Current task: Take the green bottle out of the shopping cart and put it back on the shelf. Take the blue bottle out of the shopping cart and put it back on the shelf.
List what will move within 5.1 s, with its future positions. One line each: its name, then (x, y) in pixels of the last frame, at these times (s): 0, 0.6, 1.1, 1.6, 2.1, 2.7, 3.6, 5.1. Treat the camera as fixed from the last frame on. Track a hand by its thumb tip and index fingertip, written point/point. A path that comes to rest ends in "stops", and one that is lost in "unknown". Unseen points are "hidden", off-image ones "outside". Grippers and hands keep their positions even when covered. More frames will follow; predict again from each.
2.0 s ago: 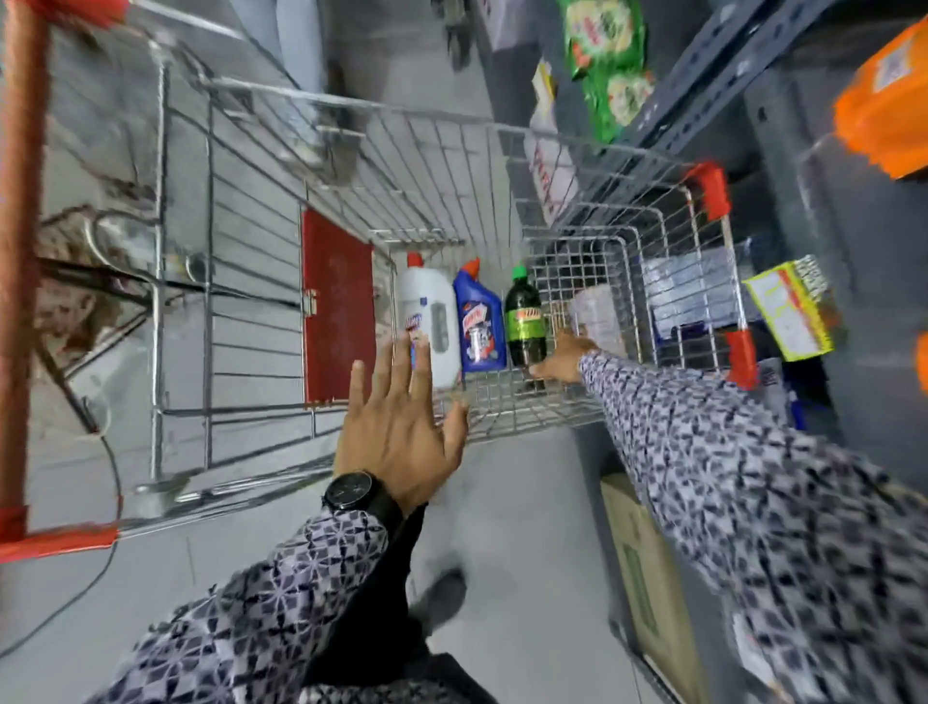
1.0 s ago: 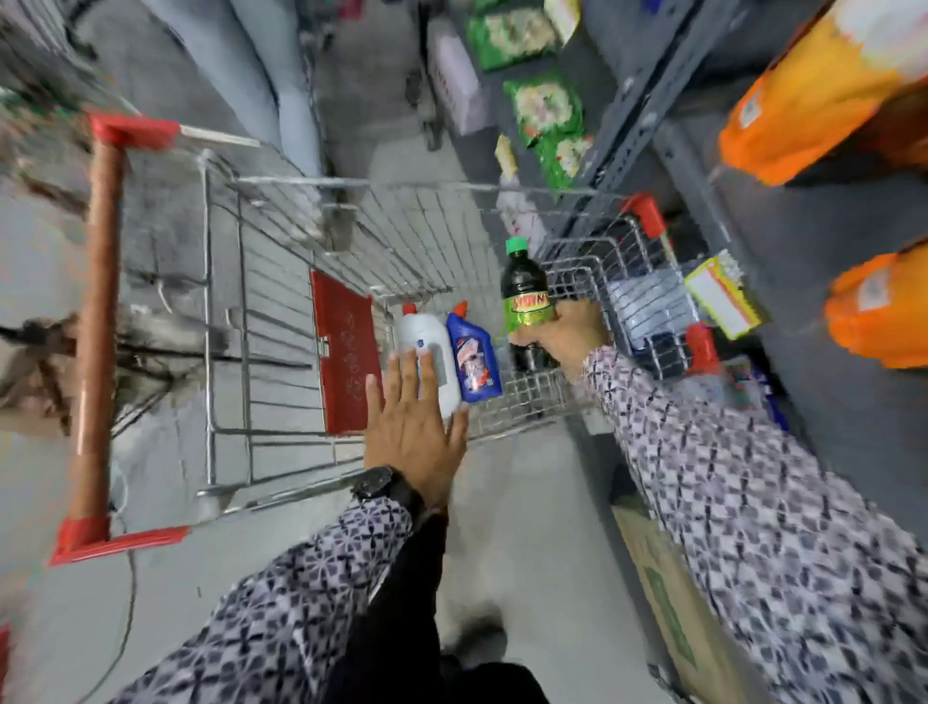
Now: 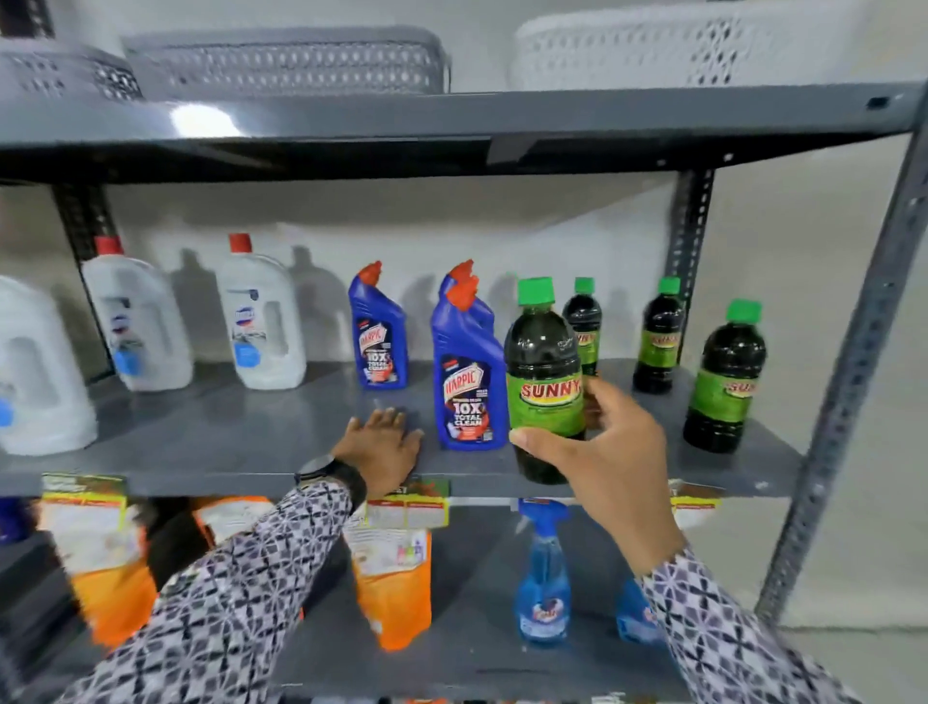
dark Sunny bottle with green cap and label: (545, 388) (579, 368) (572, 372) stops
blue Harpic bottle with red cap: outside outside outside outside outside outside (304, 444) (334, 348)
left hand: (411, 439)/(403, 419) (416, 433)/(401, 411) (382, 430)/(368, 394) outside outside outside (263, 500)/(274, 444) (120, 519)/(116, 484)
right hand: (514, 434)/(544, 388) (555, 403)/(581, 378) (557, 403)/(593, 363) outside outside outside (323, 506)/(321, 456) (223, 456)/(234, 431)

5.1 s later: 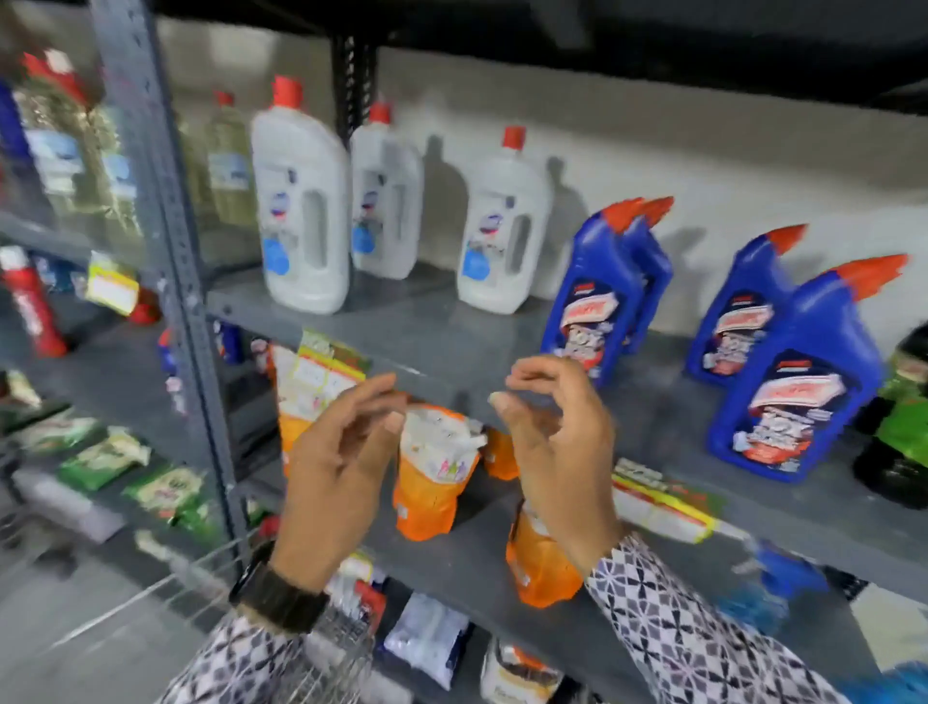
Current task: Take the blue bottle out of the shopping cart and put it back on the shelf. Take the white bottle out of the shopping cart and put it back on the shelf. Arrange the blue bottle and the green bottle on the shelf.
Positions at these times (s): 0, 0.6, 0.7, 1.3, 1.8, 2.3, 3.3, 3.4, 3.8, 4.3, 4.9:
white Domex bottle with red cap: outside outside outside outside outside (689, 537) (473, 266) (471, 268) (453, 256) (448, 260) (440, 259)
left hand: (394, 419)/(393, 381) outside outside outside outside (571, 547)/(575, 484) (427, 276)/(440, 254) (428, 281)/(438, 254) (408, 308)/(421, 275) (401, 327)/(411, 283) (419, 332)/(429, 307)
right hand: (503, 390)/(521, 367) outside outside outside (215, 696)/(250, 689) (735, 624)/(757, 558) (493, 321)/(511, 284) (489, 332)/(509, 286) (457, 342)/(475, 304) (452, 348)/(472, 313) (593, 362)/(637, 336)

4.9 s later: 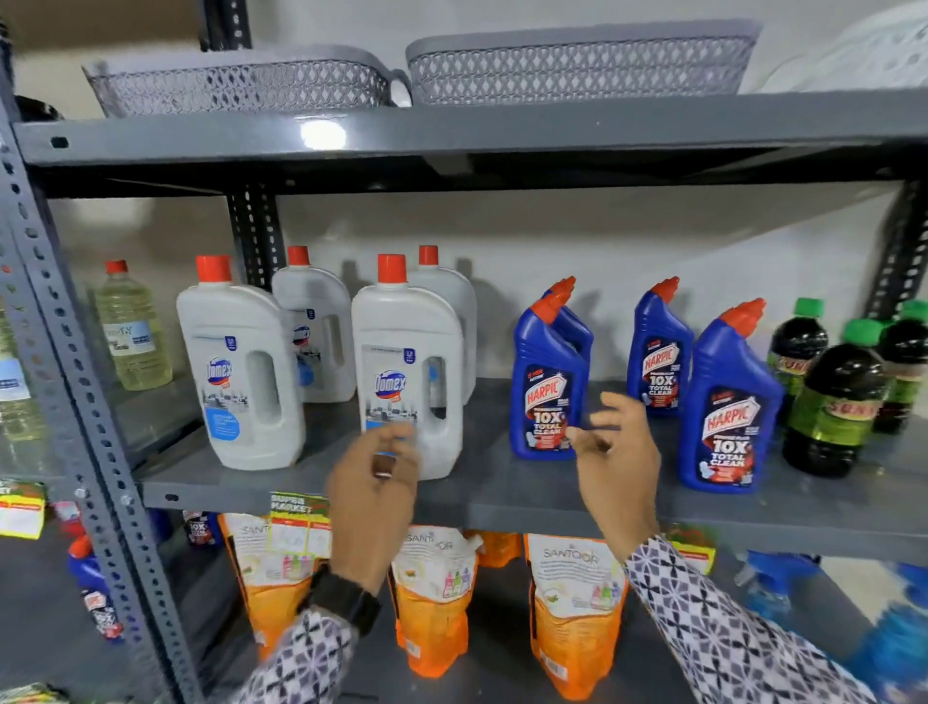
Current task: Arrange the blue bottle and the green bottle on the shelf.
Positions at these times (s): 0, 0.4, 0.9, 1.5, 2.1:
blue Harpic bottle with red cap: (547, 386) (562, 381) (588, 400) stops
left hand: (409, 456)/(413, 429) (543, 424)/(552, 396) (570, 453)/(559, 410) (574, 449)/(581, 425) (847, 430)/(815, 401)
right hand: (571, 433)/(599, 400) (572, 436)/(584, 399) (607, 454)/(621, 411) (723, 489)/(715, 430) (851, 462)/(844, 407)

